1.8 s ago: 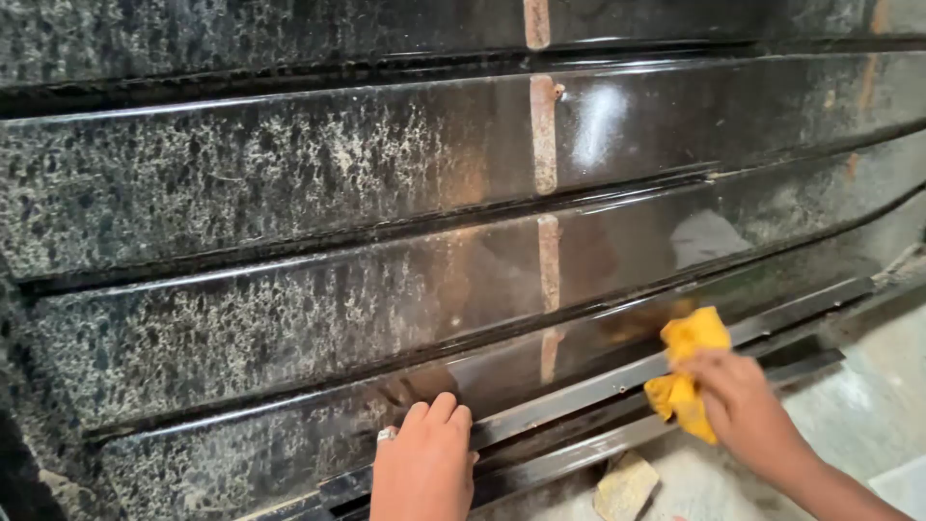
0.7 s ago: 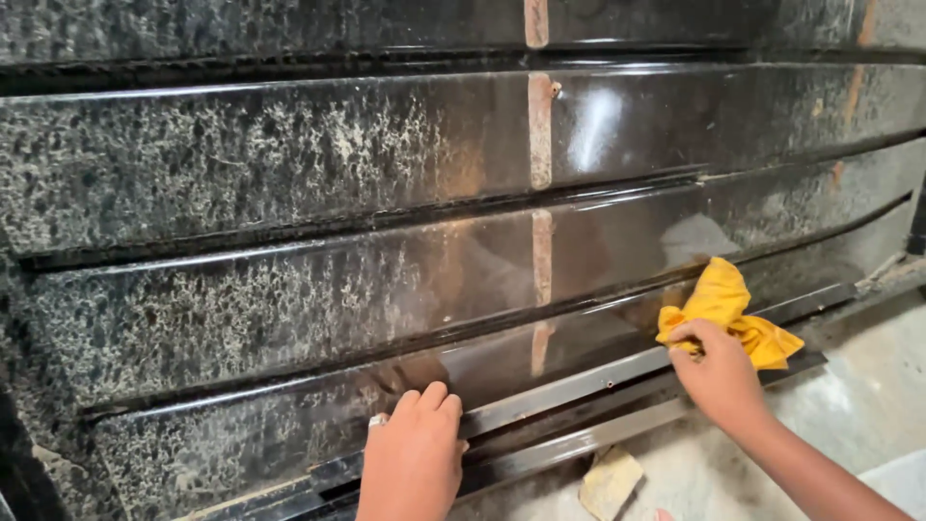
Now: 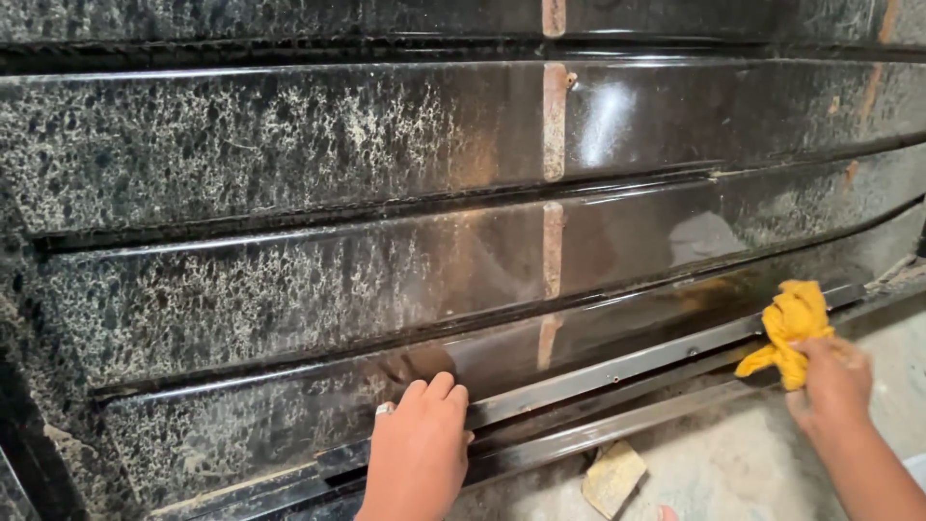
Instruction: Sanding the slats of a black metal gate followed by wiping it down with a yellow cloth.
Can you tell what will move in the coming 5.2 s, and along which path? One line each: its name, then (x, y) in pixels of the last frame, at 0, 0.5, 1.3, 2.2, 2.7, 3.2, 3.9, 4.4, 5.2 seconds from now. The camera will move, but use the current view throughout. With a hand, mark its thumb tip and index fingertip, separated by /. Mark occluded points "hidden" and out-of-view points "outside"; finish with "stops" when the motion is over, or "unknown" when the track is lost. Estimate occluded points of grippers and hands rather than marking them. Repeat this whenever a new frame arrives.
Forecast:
yellow cloth: (789, 330) (528, 404) (511, 404) (473, 435) (481, 454) (488, 415) (485, 393) (481, 423) (487, 407)
beige sandpaper piece: (613, 478) (613, 478) (613, 478) (613, 478) (613, 478) (613, 478) (613, 478) (615, 463) (661, 366)
long square metal bar: (612, 372) (613, 374) (623, 367) (624, 388) (624, 395) (639, 388) (624, 385) stops
left hand: (465, 441)/(460, 406) (457, 438)/(460, 407) (444, 435)/(450, 417) (463, 406)/(435, 393) (447, 418)/(455, 370) (519, 433)/(454, 423) (477, 466)/(473, 409) (476, 449)/(463, 409) (468, 443)/(470, 406)
right hand: (786, 344)/(808, 339) (532, 463)/(530, 421) (546, 441)/(521, 407) (508, 488)/(505, 440) (517, 499)/(494, 437) (517, 474)/(512, 446) (541, 472)/(533, 472) (618, 461)/(652, 434) (661, 367)/(662, 352)

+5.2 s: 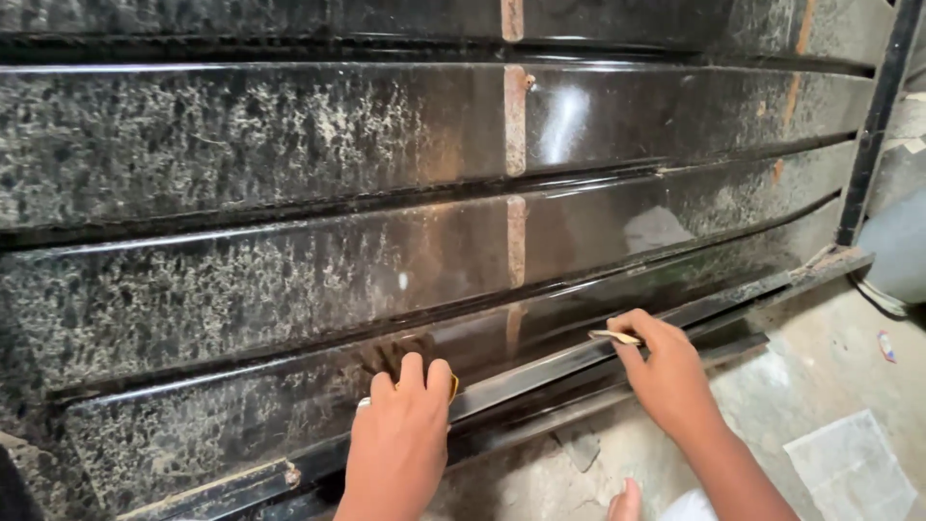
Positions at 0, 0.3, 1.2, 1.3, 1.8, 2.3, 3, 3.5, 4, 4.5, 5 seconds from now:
yellow cloth: (454, 386) (458, 387) (445, 478) (445, 476) (459, 431) (459, 421) stops
beige sandpaper piece: (616, 337) (608, 348) (591, 333) (608, 325) (633, 319) (598, 345) (559, 351) (498, 383) (544, 355) (495, 378) (525, 375)
left hand: (437, 423)/(437, 386) (445, 432)/(448, 377) (466, 448)/(436, 423) (465, 445)/(442, 413) (465, 450)/(442, 391) (440, 445)/(430, 400) (439, 441)/(429, 393) (448, 434)/(430, 401) (448, 436)/(426, 401) (454, 441)/(434, 389) (449, 432)/(431, 390)
right hand: (618, 340)/(618, 326) (602, 335)/(608, 306) (612, 361)/(588, 327) (616, 344)/(608, 319) (632, 328)/(642, 317) (612, 372)/(591, 348) (580, 377)/(558, 352) (548, 399)/(522, 371) (565, 373)/(543, 351) (545, 396)/(521, 371) (559, 390)/(538, 370)

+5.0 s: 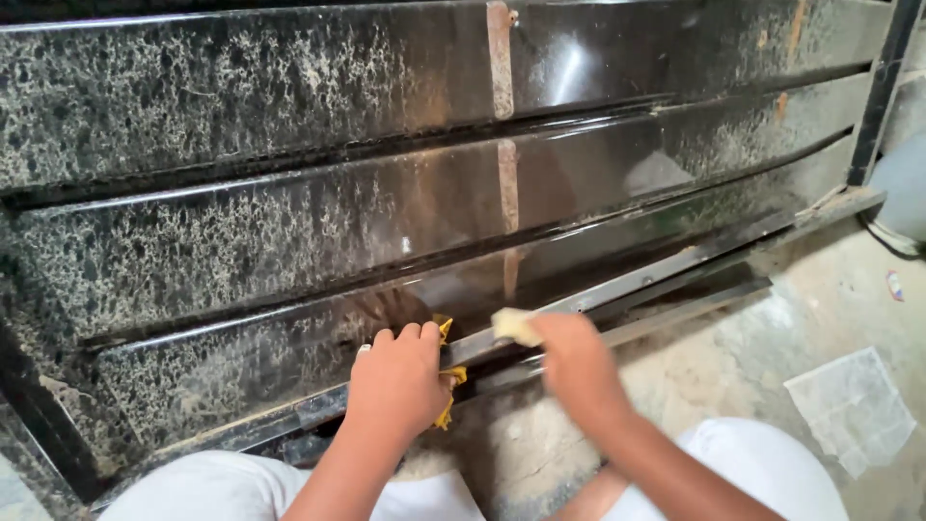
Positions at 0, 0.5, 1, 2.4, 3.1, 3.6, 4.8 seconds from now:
beige sandpaper piece: (515, 326) (518, 334) (498, 352) (583, 305) (542, 322) (561, 301) (526, 330)
right hand: (552, 344)/(532, 325) (553, 354)/(537, 331) (538, 358)/(513, 338) (606, 322)/(584, 300) (581, 336)/(559, 314) (587, 324)/(570, 302) (555, 338)/(544, 318)

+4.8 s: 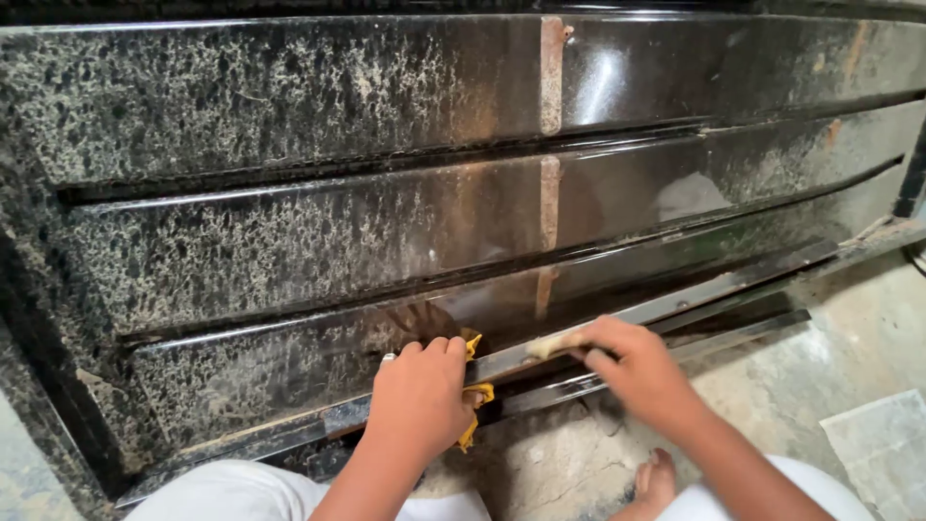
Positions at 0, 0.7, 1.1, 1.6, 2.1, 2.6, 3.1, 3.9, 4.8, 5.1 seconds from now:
yellow cloth: (479, 391) (476, 395) (475, 395) (478, 396) (482, 390) (480, 398) (477, 387) (486, 370) (511, 275) (508, 273)
beige sandpaper piece: (551, 346) (599, 329) (545, 348) (595, 332) (542, 360) (569, 331) (580, 331) (568, 320) (598, 294) (621, 281)
long square metal bar: (605, 327) (601, 331) (602, 330) (606, 329) (619, 328) (651, 320) (650, 313) (623, 312) (600, 283) (594, 277)
left hand: (475, 404)/(452, 367) (467, 409)/(451, 364) (470, 409)/(451, 363) (470, 405)/(453, 364) (483, 409)/(461, 369) (486, 413)/(458, 366) (482, 407)/(458, 347) (462, 376)/(465, 360) (489, 302)/(490, 295) (488, 303)/(487, 295)
right hand: (581, 356)/(570, 335) (598, 343)/(603, 318) (577, 379)/(548, 345) (617, 355)/(598, 333) (594, 375)/(571, 352) (594, 340)/(577, 333) (606, 351)/(588, 331) (589, 349)/(575, 327) (620, 326)/(601, 292) (637, 314)/(619, 280)

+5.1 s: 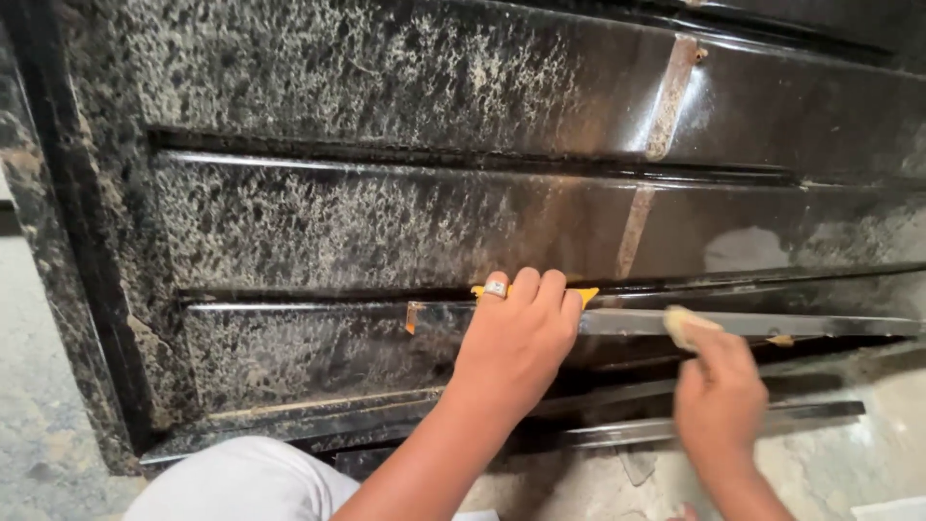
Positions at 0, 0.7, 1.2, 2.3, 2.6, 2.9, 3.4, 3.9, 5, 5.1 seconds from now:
beige sandpaper piece: (689, 327) (678, 322) (636, 344) (651, 347) (635, 348) (639, 346) (730, 332) (717, 340) (778, 346) (788, 344)
long square metal bar: (680, 321) (678, 326) (682, 335) (707, 331) (705, 331) (702, 331) (703, 330) (708, 333) stops
right hand: (699, 365)/(687, 326) (695, 360)/(682, 324) (662, 387)/(644, 347) (673, 381)/(663, 345) (666, 378)/(652, 345) (678, 379)/(663, 341) (736, 362)/(730, 332) (724, 358)/(727, 332) (799, 368)/(785, 336) (798, 369)/(787, 341)

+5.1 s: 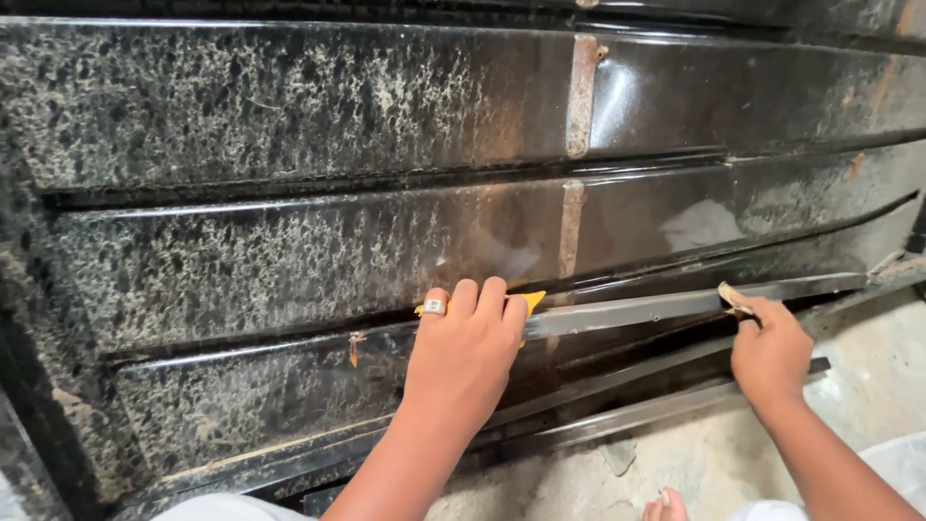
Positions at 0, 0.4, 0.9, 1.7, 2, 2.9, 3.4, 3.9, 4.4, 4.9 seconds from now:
yellow cloth: (532, 301) (529, 299) (530, 299) (532, 299) (535, 297) (552, 304) (538, 294) stops
beige sandpaper piece: (735, 300) (776, 315) (714, 313) (720, 328) (714, 336) (709, 312) (684, 305) (732, 303) (617, 317) (570, 346)
long square metal bar: (644, 308) (640, 305) (639, 308) (648, 308) (648, 308) (700, 317) (672, 308) (652, 315) stops
left hand: (498, 330)/(503, 315) (504, 331)/(502, 315) (507, 332)/(504, 315) (499, 334)/(505, 318) (501, 329)/(507, 314) (511, 338)/(530, 312) (503, 333)/(517, 305) (498, 328)/(510, 309) stops
right hand: (747, 321)/(734, 297) (766, 332)/(755, 309) (746, 333)/(725, 303) (742, 346)/(725, 322) (729, 330)/(725, 302) (711, 306)/(702, 281) (684, 303)/(692, 283) (738, 298)/(746, 282) (640, 351)/(627, 312) (586, 379)/(571, 340)

